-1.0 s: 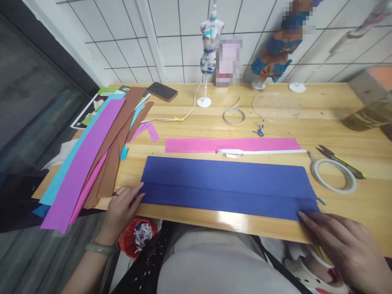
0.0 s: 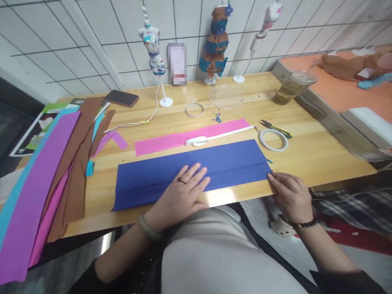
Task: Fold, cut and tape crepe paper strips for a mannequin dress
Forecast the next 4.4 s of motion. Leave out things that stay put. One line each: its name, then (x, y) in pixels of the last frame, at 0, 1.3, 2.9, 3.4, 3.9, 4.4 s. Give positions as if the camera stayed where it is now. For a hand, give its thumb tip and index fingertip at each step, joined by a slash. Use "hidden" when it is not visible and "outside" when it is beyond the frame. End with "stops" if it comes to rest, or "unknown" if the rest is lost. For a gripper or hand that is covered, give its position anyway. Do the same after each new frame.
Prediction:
left hand: (208, 207)/(209, 181) (217, 214)/(223, 188) (146, 228)/(126, 208) (146, 227)/(130, 207) (157, 221)/(143, 201) (243, 228)/(235, 189)
right hand: (278, 186)/(267, 175) (230, 204)/(228, 183) (280, 185)/(275, 171) (270, 181)/(268, 168) (269, 183)/(265, 170) (270, 180)/(265, 177)

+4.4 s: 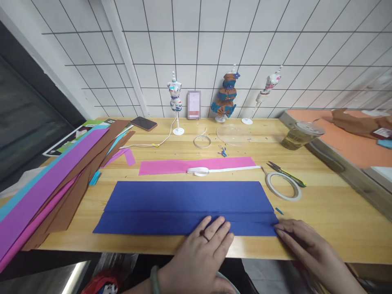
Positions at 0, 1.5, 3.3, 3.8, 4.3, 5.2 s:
dark blue crepe paper sheet: (189, 206) (190, 208) (199, 208) (198, 205) (192, 207) (192, 208)
right hand: (280, 237)/(275, 231) (276, 261)/(272, 233) unknown

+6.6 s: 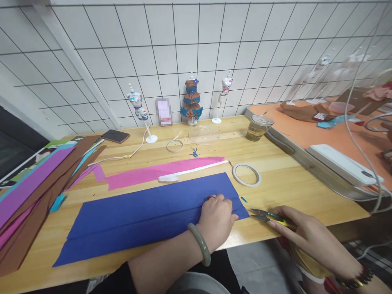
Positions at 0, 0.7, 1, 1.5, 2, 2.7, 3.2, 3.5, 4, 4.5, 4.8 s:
yellow and black thread snips: (271, 217) (268, 216) (268, 214) (263, 216) (263, 217) (262, 216) (260, 216) stops
left hand: (237, 218)/(230, 215) (239, 216)/(237, 217) stops
right hand: (272, 225)/(270, 216) (269, 223)/(264, 211) (269, 221)/(264, 210) (263, 223)/(253, 206) (263, 223)/(252, 209) (264, 222)/(253, 211) (262, 221)/(252, 209) (260, 220)/(250, 209) (260, 220)/(251, 209) stops

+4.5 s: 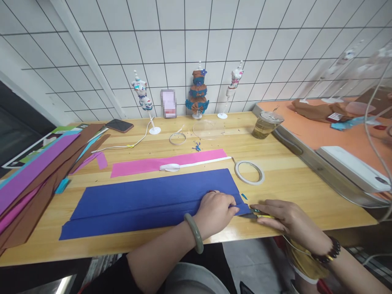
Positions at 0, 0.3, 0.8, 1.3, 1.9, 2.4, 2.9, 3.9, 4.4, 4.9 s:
yellow and black thread snips: (258, 214) (259, 214) (258, 214) (260, 215) (257, 214) (258, 215) (255, 215) (254, 216) (252, 217) (250, 218)
left hand: (238, 210)/(236, 212) (239, 210)/(236, 212) (239, 210)/(236, 212) (239, 211)/(236, 212) (239, 211)/(236, 211) (238, 211)/(236, 211) (239, 210)/(237, 210) (239, 210)/(238, 210) (222, 214)/(229, 201) (223, 213)/(229, 203)

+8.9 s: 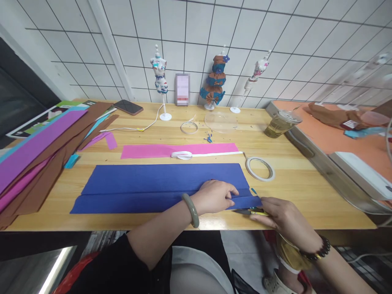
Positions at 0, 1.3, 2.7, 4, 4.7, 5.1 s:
yellow and black thread snips: (252, 212) (245, 212) (242, 212) (238, 211) stops
left hand: (234, 204)/(239, 197) (227, 202)/(233, 195) (226, 201)/(232, 195) (218, 201)/(224, 192) stops
right hand: (253, 216)/(256, 213) (246, 216)/(249, 213) (243, 216)/(251, 216) (238, 216)/(246, 217) (235, 215)/(248, 217) (235, 215)/(243, 215)

